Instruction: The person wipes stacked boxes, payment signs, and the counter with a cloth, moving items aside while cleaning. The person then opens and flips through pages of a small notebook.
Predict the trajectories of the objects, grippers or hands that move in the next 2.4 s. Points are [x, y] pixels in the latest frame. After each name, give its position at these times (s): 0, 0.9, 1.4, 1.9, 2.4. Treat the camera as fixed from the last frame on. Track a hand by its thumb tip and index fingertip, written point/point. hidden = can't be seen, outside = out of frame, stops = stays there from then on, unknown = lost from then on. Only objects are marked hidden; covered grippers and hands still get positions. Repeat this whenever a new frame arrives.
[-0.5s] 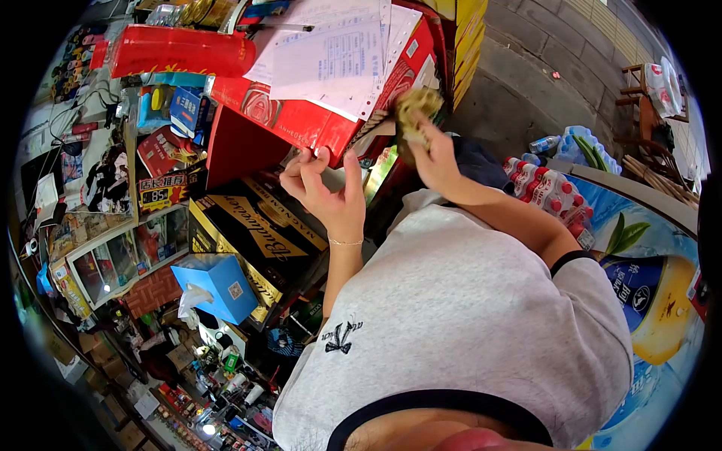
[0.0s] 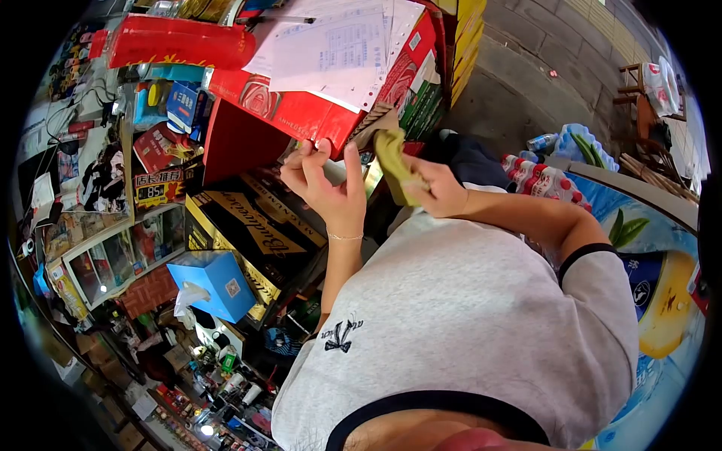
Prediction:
yellow-green cleaning cloth: [395, 165] [467, 86] [426, 88] [464, 54] [405, 143]
right hand: [406, 189]/[390, 160] [463, 81]/[462, 64] [415, 124]/[406, 104] [458, 63]/[464, 41] [418, 119]/[411, 107]

